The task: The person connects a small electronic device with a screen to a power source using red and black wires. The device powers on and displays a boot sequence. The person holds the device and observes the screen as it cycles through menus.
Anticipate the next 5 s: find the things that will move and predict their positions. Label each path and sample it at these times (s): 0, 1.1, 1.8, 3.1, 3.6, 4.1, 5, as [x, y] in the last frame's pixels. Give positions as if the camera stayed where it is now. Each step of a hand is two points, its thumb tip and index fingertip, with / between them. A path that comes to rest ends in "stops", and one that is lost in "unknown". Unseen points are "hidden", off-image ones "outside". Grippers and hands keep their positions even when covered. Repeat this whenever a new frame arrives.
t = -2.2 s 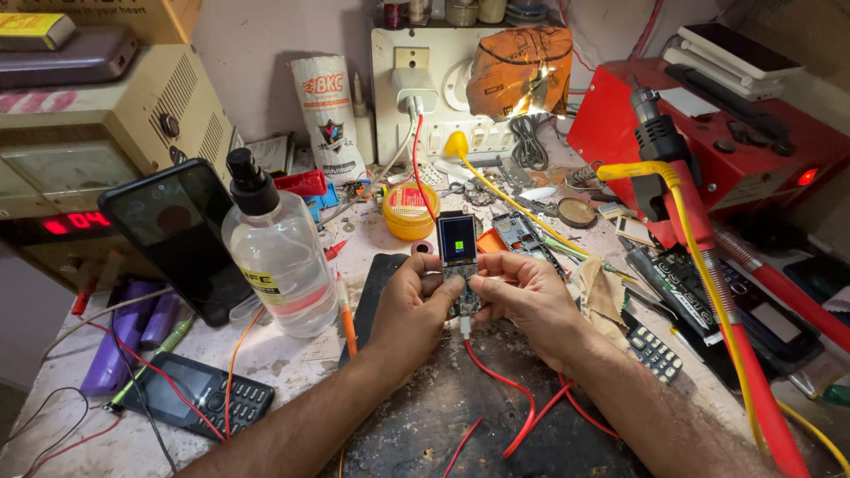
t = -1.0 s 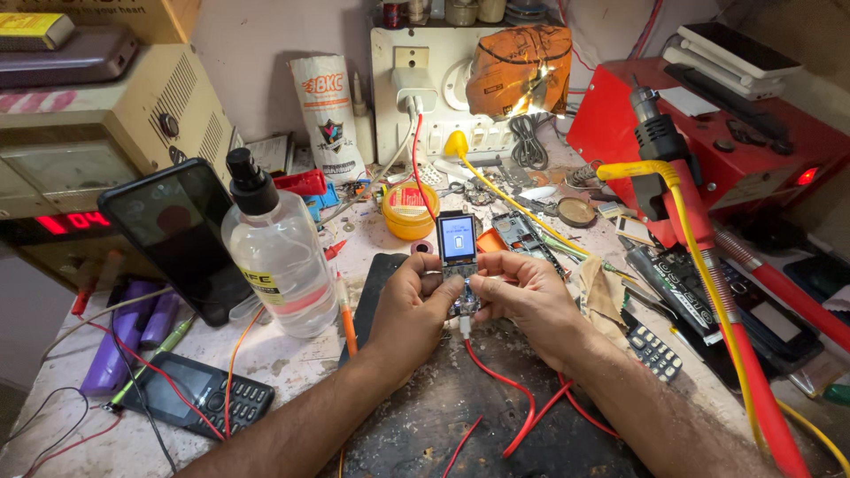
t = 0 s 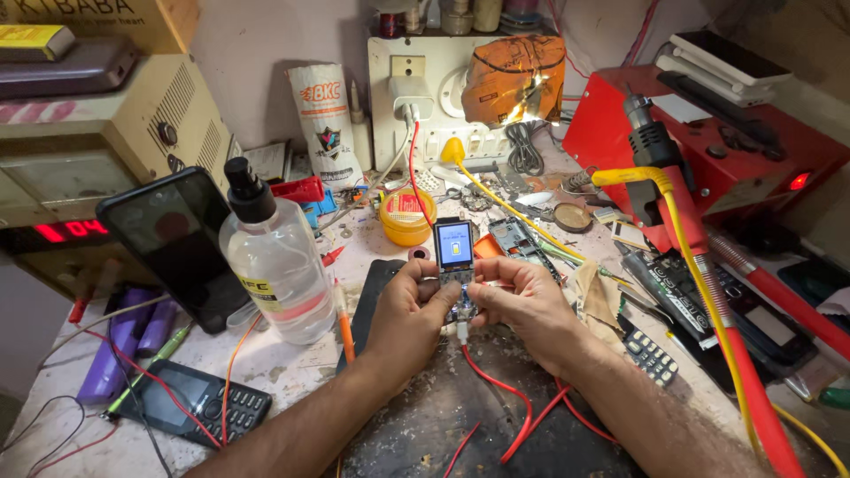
bare phone circuit board with small screen: [457, 270] [461, 272] [466, 271] [457, 283] [457, 287] [454, 292] [454, 296]
left hand: [456, 286]/[452, 275] [460, 287]/[455, 281] [467, 294]/[455, 288] [444, 289]/[458, 236] [450, 307]/[470, 260] [451, 318]/[472, 267] [449, 323]/[478, 280]
right hand: [474, 287]/[468, 278] [476, 285]/[469, 280] [479, 284]/[474, 286] [479, 296]/[468, 295] [483, 304]/[472, 299] [481, 303]/[498, 270] [480, 311]/[506, 274]

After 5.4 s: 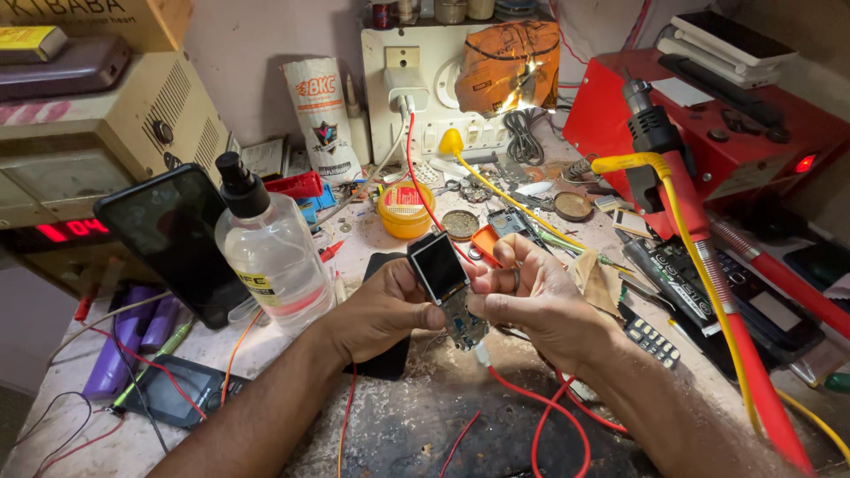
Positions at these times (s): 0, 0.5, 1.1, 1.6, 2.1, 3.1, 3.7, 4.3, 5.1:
bare phone circuit board with small screen: [449, 289] [448, 289] [450, 288] [450, 288] [448, 286] [429, 266] [442, 269] stops
left hand: [442, 320]/[471, 274] [442, 319]/[471, 273] [446, 317]/[474, 273] [445, 318]/[473, 273] [446, 314]/[473, 274] [423, 286]/[448, 244] [441, 297]/[457, 256] [434, 295]/[457, 258] [438, 296]/[466, 267]
right hand: [477, 306]/[504, 265] [476, 304]/[504, 266] [478, 303]/[506, 266] [476, 304]/[505, 265] [477, 302]/[504, 266] [473, 319]/[491, 284] [465, 329]/[467, 270] [472, 312]/[452, 254] [465, 307]/[446, 258]

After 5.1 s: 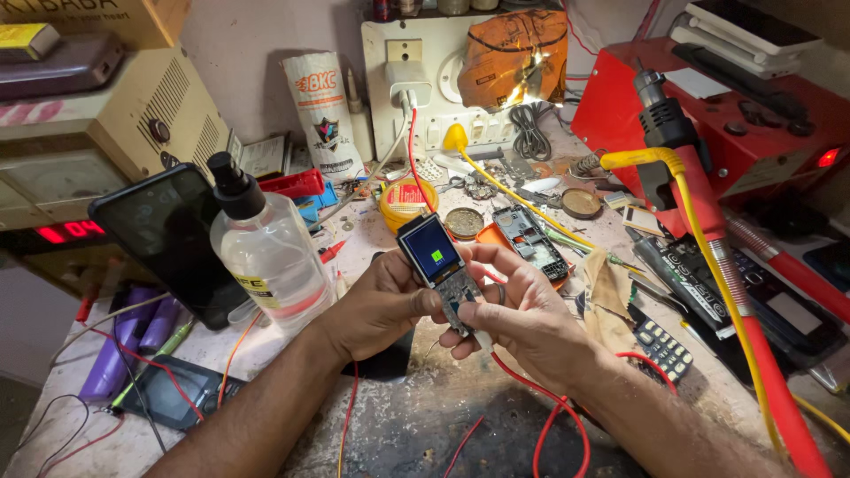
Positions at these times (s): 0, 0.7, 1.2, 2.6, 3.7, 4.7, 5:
right hand: [467, 309]/[448, 257] [464, 337]/[446, 250] stops

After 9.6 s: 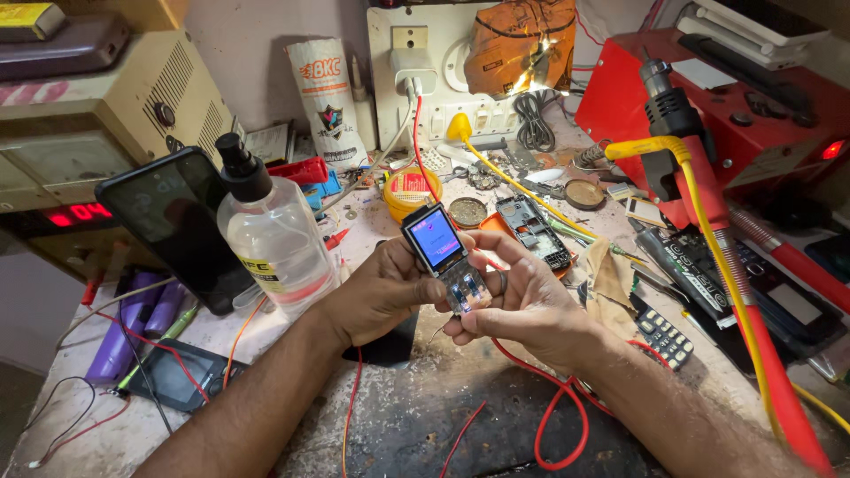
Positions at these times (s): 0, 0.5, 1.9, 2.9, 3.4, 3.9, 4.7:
right hand: [467, 321]/[454, 242] [470, 317]/[456, 243] [486, 280]/[457, 245] [468, 328]/[453, 244] [470, 325]/[451, 243] [470, 324]/[453, 242] [488, 322]/[455, 240]

